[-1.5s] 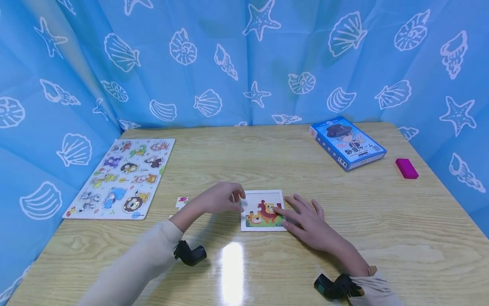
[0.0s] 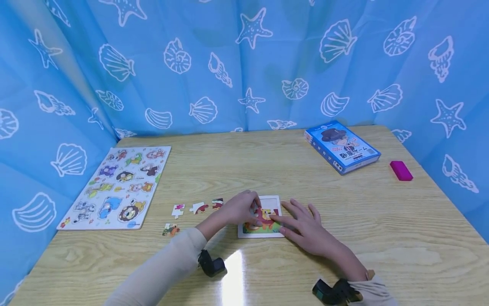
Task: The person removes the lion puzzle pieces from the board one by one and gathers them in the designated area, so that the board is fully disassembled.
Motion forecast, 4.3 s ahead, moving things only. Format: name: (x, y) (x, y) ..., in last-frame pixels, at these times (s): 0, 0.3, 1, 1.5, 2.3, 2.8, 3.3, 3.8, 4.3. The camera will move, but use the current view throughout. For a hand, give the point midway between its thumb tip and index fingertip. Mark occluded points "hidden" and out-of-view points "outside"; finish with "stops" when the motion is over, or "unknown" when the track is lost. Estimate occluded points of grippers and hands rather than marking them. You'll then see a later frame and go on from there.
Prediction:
red lion mane puzzle piece: (261, 214) (260, 214) (259, 214) (248, 211) (197, 224) (196, 226) (196, 229) (195, 231) (195, 226)
left hand: (265, 212) (264, 212) (264, 204) (251, 199) (204, 211) (204, 214) (204, 216) (203, 217) (216, 208)

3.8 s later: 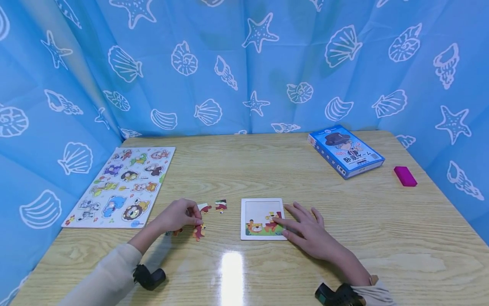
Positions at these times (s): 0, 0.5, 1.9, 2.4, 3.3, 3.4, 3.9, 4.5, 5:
left hand: (207, 217) (220, 209) (274, 216) (274, 216) (277, 215) (277, 216) (276, 215) (276, 217) (275, 219)

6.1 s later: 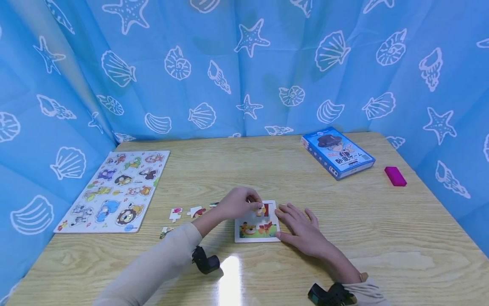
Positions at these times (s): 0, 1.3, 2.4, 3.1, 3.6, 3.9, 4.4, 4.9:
lion face and mane edge puzzle piece: (262, 210) (215, 227) hidden hidden hidden hidden hidden (216, 229)
green and red corner puzzle piece: (270, 231) (270, 231) (270, 231) (270, 231) (271, 232) (271, 232) (271, 231) (255, 223)
left hand: (264, 203) (218, 220) (246, 218) (272, 226) (273, 222) (273, 219) (275, 219) (257, 210)

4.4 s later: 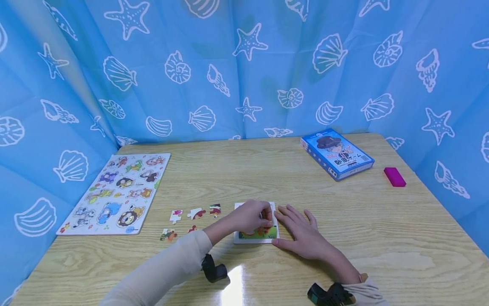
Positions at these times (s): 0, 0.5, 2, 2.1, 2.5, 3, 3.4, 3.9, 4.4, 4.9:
green and red corner puzzle piece: (270, 232) (254, 223) (213, 253) stops
left hand: (274, 220) (256, 211) (226, 229) (232, 226) (251, 224) (254, 228) (255, 230) (254, 229) stops

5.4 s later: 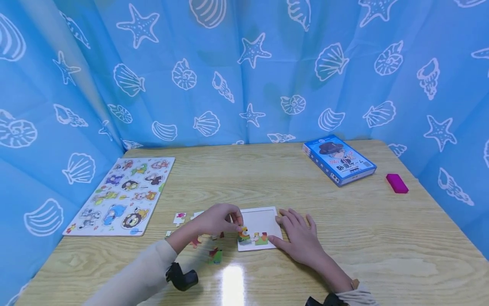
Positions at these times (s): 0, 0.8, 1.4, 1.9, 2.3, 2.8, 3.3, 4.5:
lion cub corner puzzle piece: (243, 235) (173, 254) (165, 260) (165, 258) (165, 258) (165, 258) hidden hidden
left hand: (245, 225) (186, 239) (177, 248) (194, 234) (247, 227) (261, 234) (260, 230) unknown

